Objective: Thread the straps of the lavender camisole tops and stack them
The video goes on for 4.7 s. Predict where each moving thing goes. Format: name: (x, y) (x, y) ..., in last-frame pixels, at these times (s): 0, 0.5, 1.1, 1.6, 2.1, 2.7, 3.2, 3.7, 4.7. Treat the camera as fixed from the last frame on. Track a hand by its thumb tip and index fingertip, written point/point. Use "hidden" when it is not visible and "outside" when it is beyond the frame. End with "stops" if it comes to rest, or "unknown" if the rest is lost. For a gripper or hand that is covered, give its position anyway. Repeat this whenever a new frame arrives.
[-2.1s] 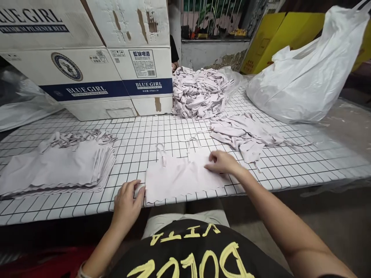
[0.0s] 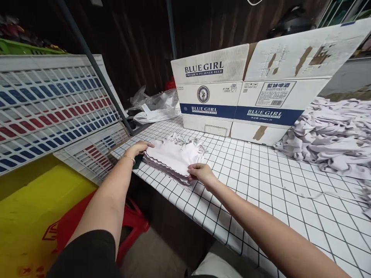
lavender camisole top: hidden hidden outside outside outside (302, 225) (294, 230) (288, 229) (304, 251)
right hand: (187, 171)/(189, 168) (202, 188)/(198, 182) outside unknown

